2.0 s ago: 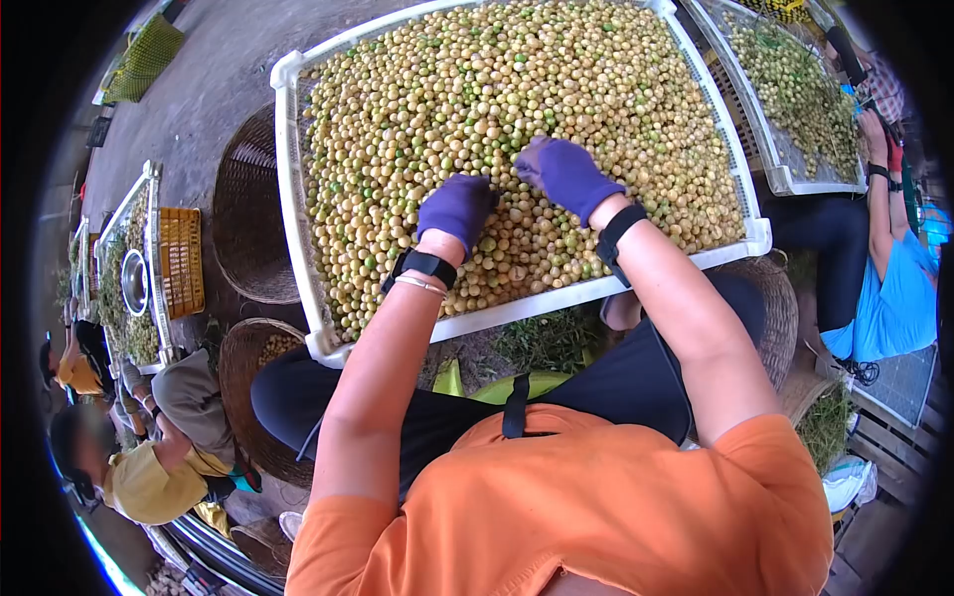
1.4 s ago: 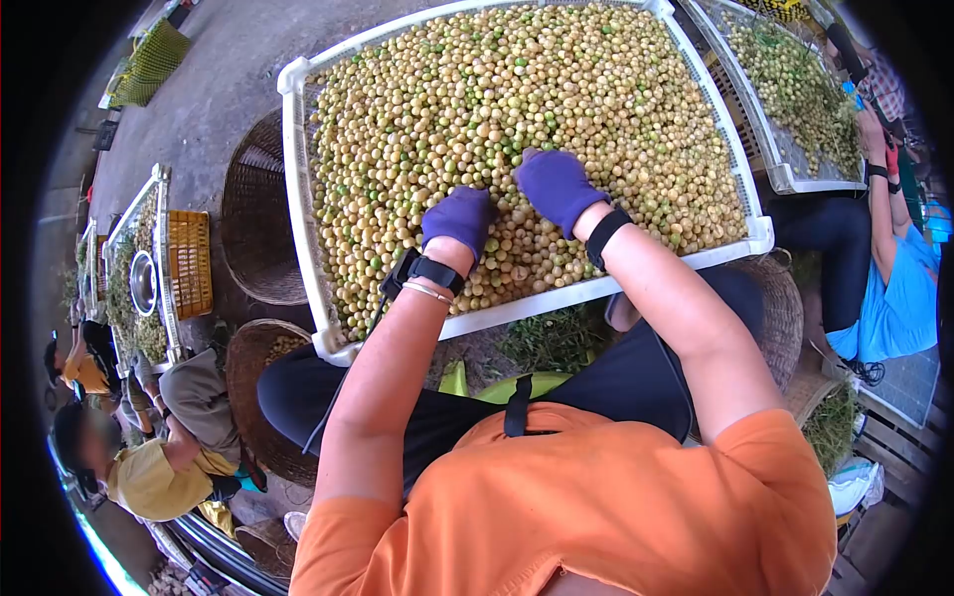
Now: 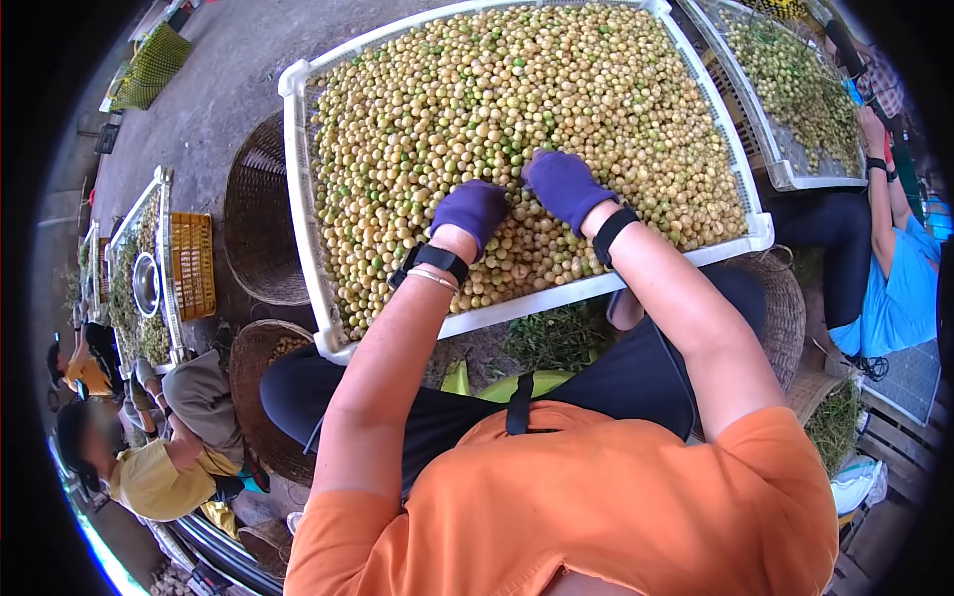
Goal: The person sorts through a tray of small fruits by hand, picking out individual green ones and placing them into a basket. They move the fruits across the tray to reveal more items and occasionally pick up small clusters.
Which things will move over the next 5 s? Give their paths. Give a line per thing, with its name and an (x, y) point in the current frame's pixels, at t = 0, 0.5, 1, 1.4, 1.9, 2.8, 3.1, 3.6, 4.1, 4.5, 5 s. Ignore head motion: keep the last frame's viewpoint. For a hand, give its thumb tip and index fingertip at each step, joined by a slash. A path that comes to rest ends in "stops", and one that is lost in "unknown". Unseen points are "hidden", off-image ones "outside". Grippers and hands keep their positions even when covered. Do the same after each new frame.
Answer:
handful of green fruits: hidden hidden hidden hidden hidden (594, 205) (597, 203) (823, 334) hidden hidden hidden
left hand: (505, 205)/(494, 206) (488, 181)/(491, 189) (482, 177)/(474, 187) (487, 199)/(480, 196) (501, 200)/(495, 203) (524, 193)/(578, 174) (508, 180)/(562, 165) (476, 191)/(475, 189) (620, 179)/(615, 170) (603, 209)/(594, 200) (513, 223)/(507, 221)
right hand: (537, 179)/(539, 173) (527, 164)/(530, 161) (512, 170)/(516, 165) (557, 198)/(560, 189) (566, 216)/(567, 214) (611, 186)/(583, 183) (614, 180)/(601, 184) (845, 328)/(836, 320) (824, 333)/(817, 319) (666, 91)/(648, 87) (543, 161)/(546, 154)

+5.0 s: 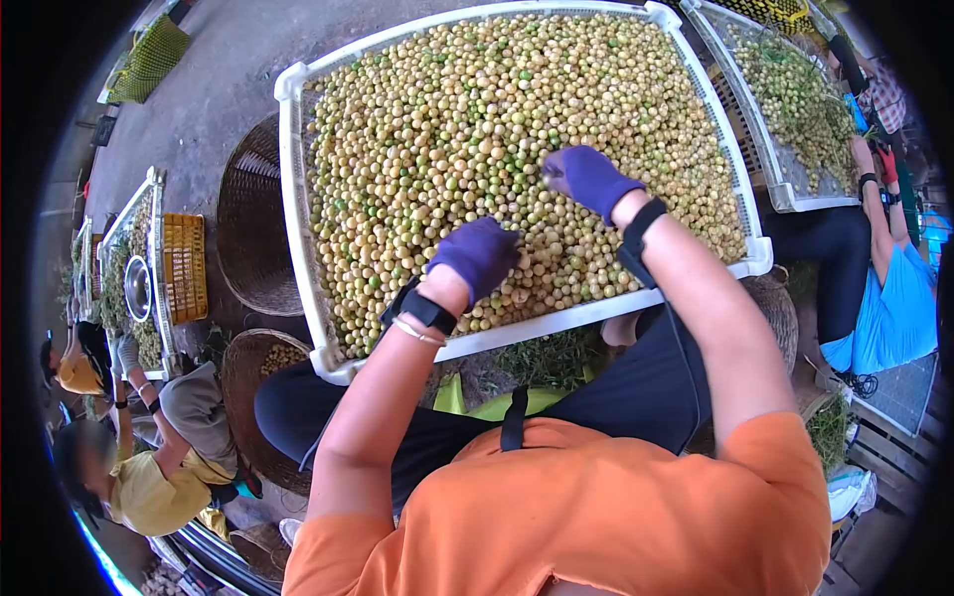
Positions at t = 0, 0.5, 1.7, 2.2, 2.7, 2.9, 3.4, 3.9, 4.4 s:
left hand: (515, 248)/(509, 243) (545, 186)/(535, 181) (549, 208)/(544, 199) (531, 235)/(525, 217) (516, 175)/(512, 170) (538, 219)/(531, 216) (493, 204)/(500, 212) (526, 193)/(516, 179) (530, 198)/(524, 198)
right hand: (547, 182)/(550, 174) (550, 162)/(554, 158) (545, 188)/(552, 204) (588, 142)/(582, 145) (564, 185)/(559, 184) (575, 191)/(570, 189) (586, 135)/(579, 149) (559, 167)/(558, 163) (552, 169)/(553, 170)

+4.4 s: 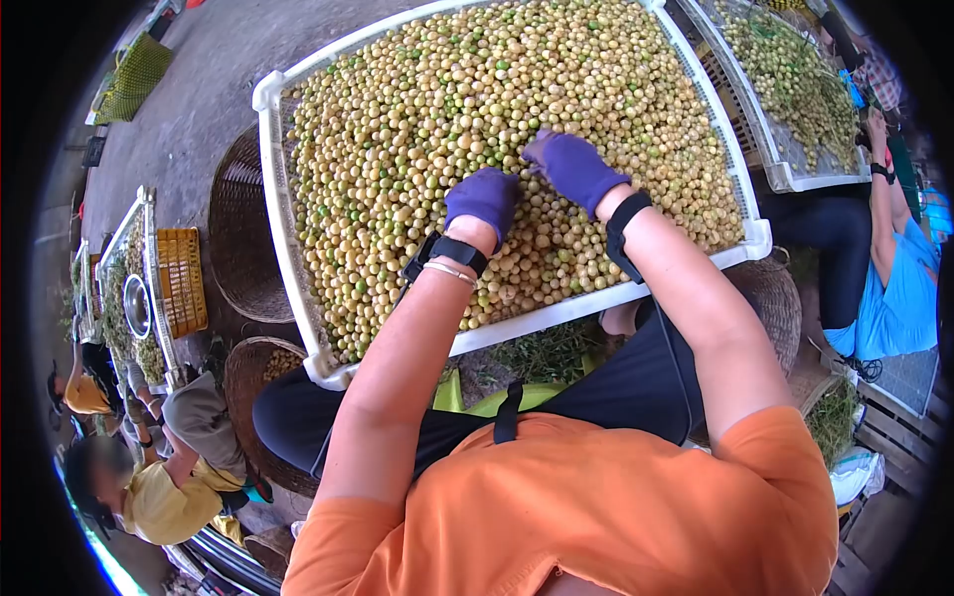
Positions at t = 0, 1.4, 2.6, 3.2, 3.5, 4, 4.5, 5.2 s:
left hand: (513, 191)/(507, 191) (497, 204)/(481, 203) (442, 175)/(455, 179) (486, 144)/(479, 146) (488, 167)/(477, 176) (487, 175)/(467, 158) (563, 231)/(560, 231) (522, 214)/(530, 229)
right hand: (534, 160)/(536, 160) (531, 152)/(530, 149) (537, 151)/(542, 144) (534, 133)/(533, 121) (544, 120)/(547, 115) (582, 128)/(581, 141) (565, 156)/(576, 182) (569, 211)/(574, 202)

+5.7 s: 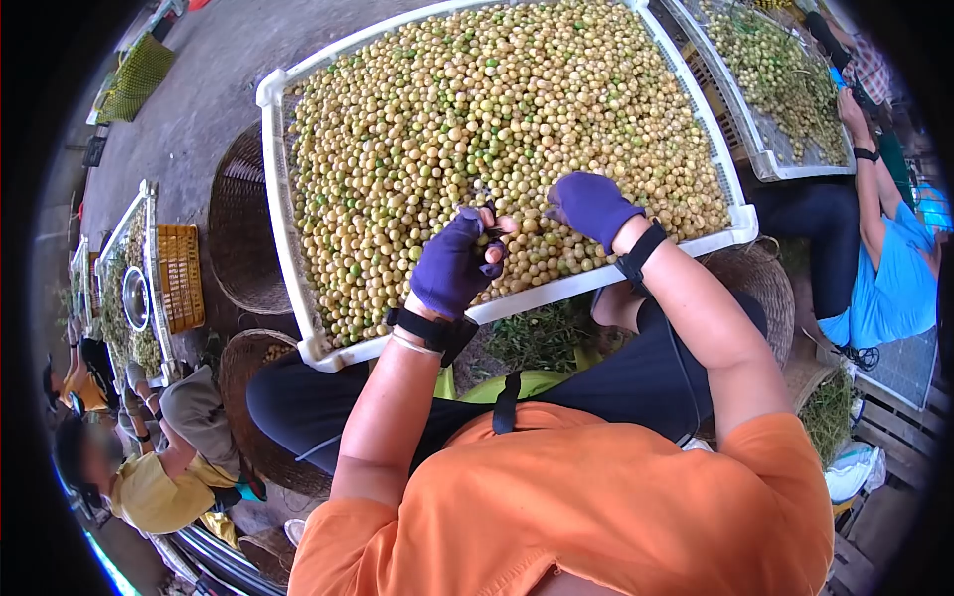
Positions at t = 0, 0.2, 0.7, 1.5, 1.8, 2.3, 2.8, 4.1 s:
thin fruit stem: (493, 238) (501, 245) (514, 267) (498, 236) (500, 245) hidden hidden hidden
left hand: (476, 215)/(488, 220) (495, 231)/(502, 239) (490, 237)/(498, 244) (504, 246)/(500, 252) (511, 254)/(506, 253) (548, 338)/(557, 328) (474, 182)/(472, 191) (500, 163)/(500, 165)
right hand: (548, 210)/(560, 204) (563, 153)/(551, 171) (521, 221)/(516, 235) (509, 243)/(519, 240) (504, 246)/(519, 236) (553, 141)/(561, 141) (529, 153)/(535, 153) (541, 115)/(537, 119)

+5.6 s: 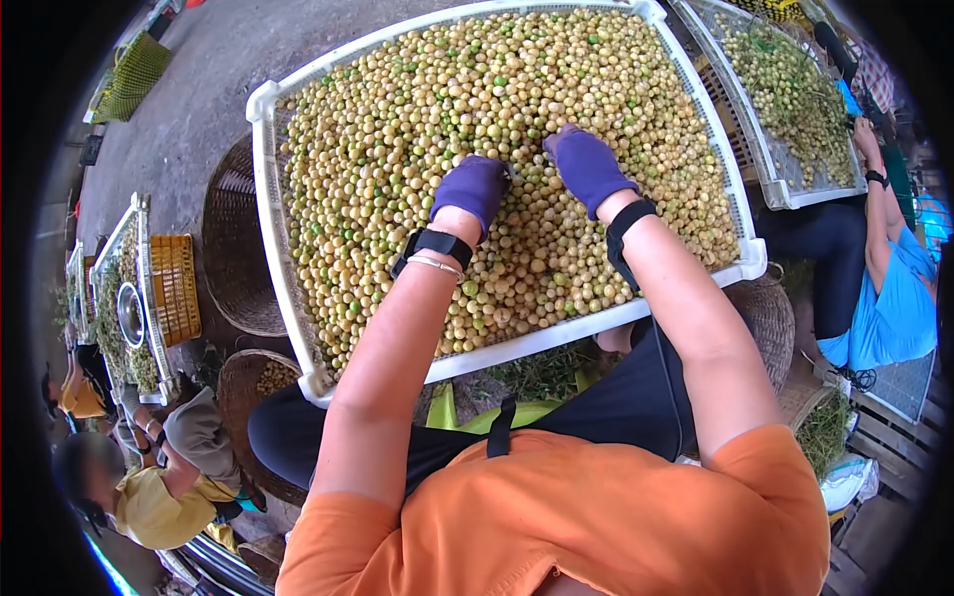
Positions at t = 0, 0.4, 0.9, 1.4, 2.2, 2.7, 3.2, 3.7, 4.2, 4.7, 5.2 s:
handful of green fruits: hidden hidden hidden (480, 174) (456, 172) (452, 184) (448, 197) (449, 198) (450, 200) hidden hidden
handful of green fruits: hidden hidden (604, 146) hidden hidden hidden hidden (568, 164) hidden hidden hidden
left hand: (504, 179)/(498, 177) (503, 188)/(498, 190) (509, 200)/(499, 200) (485, 154)/(489, 161) (456, 148)/(461, 150) (503, 201)/(493, 205) (446, 172)/(459, 170) (507, 200)/(493, 196) (464, 178)/(474, 173) (501, 214)/(490, 214) (453, 212)/(452, 221)
right hand: (558, 151)/(558, 154) (556, 159)/(556, 161) (606, 126)/(588, 130) (568, 168)/(570, 169) (556, 168)/(562, 167) (554, 147)/(558, 153) (530, 178)/(531, 175) (555, 135)/(545, 142) (529, 177)/(530, 178) (522, 175)/(525, 165) (492, 201)/(489, 198)

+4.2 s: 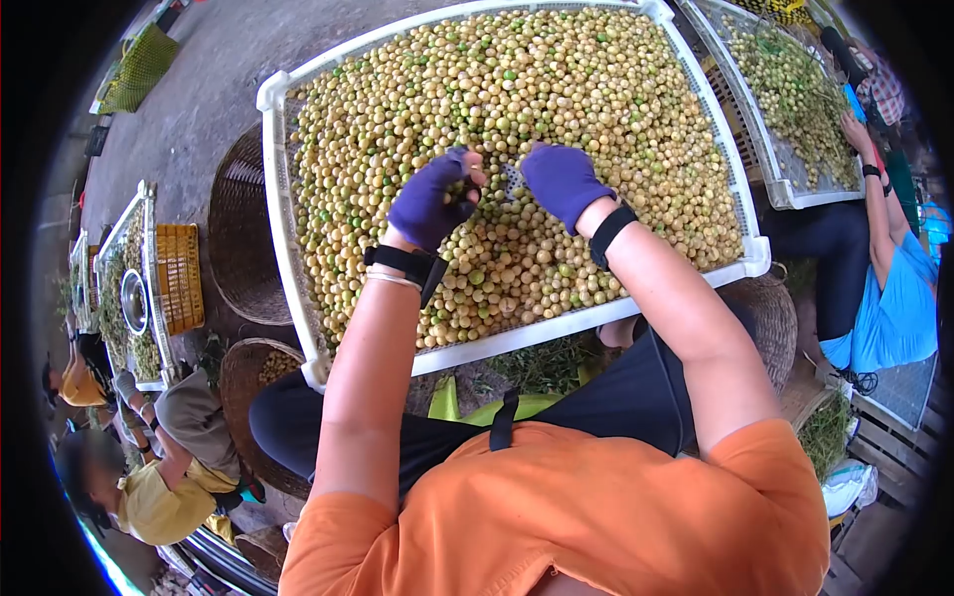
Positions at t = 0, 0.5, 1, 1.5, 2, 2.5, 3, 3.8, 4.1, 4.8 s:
handful of green fruits: (459, 188) hidden hidden hidden hidden (417, 220) (429, 219) (447, 218) (461, 211) (555, 227)
handful of green fruits: hidden hidden hidden hidden hidden hidden hidden hidden (524, 216) (559, 227)
left hand: (474, 167)/(483, 163) (509, 205)/(497, 205) (461, 201)/(460, 210) (460, 215)/(457, 211) (470, 228)/(457, 230) (399, 192)/(417, 194) (472, 208)/(478, 208) (442, 193)/(453, 190) (477, 198)/(475, 191) (473, 216)/(528, 177)
right hand: (537, 169)/(537, 170) (530, 167)/(533, 158) (500, 192)/(497, 189) (488, 174)/(491, 177) (478, 194)/(474, 188) (489, 209)/(490, 211) (512, 162)/(511, 161) (509, 206)/(508, 209) (508, 181)/(501, 195) (584, 198)/(564, 198)

